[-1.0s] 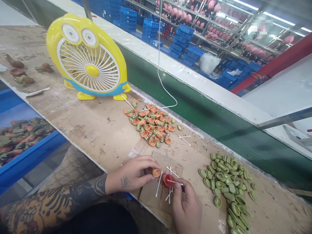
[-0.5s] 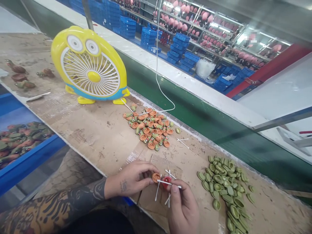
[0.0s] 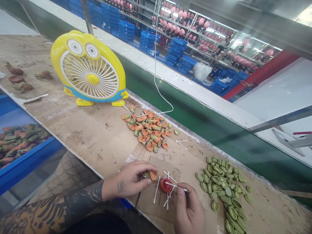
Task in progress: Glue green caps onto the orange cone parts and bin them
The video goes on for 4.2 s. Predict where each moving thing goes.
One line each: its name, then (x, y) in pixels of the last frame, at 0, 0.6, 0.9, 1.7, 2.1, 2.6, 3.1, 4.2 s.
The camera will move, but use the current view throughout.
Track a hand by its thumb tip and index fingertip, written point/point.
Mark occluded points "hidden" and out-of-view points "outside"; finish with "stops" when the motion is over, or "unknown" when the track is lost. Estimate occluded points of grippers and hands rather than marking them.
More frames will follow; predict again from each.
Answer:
orange and green toy figure part: (152, 175) (152, 178) (152, 179) (148, 169) (150, 173) (150, 174) (150, 172) (146, 175)
white cotton swab: (176, 187) (177, 190) (166, 186) (172, 187) (168, 184) (164, 182) (172, 185) (172, 185)
left hand: (150, 180)/(158, 172) (149, 185)/(155, 177) (150, 186)/(157, 176) (151, 178)/(153, 165) (152, 182)/(158, 160) (151, 179)/(157, 158) (151, 172)/(155, 160) (144, 191)/(149, 172)
right hand: (179, 189)/(176, 188) (181, 192)/(177, 190) (169, 189)/(165, 187) (175, 188)/(172, 187) (175, 187)/(171, 185) (169, 186)/(165, 184) (199, 191)/(199, 186) (187, 204)/(190, 193)

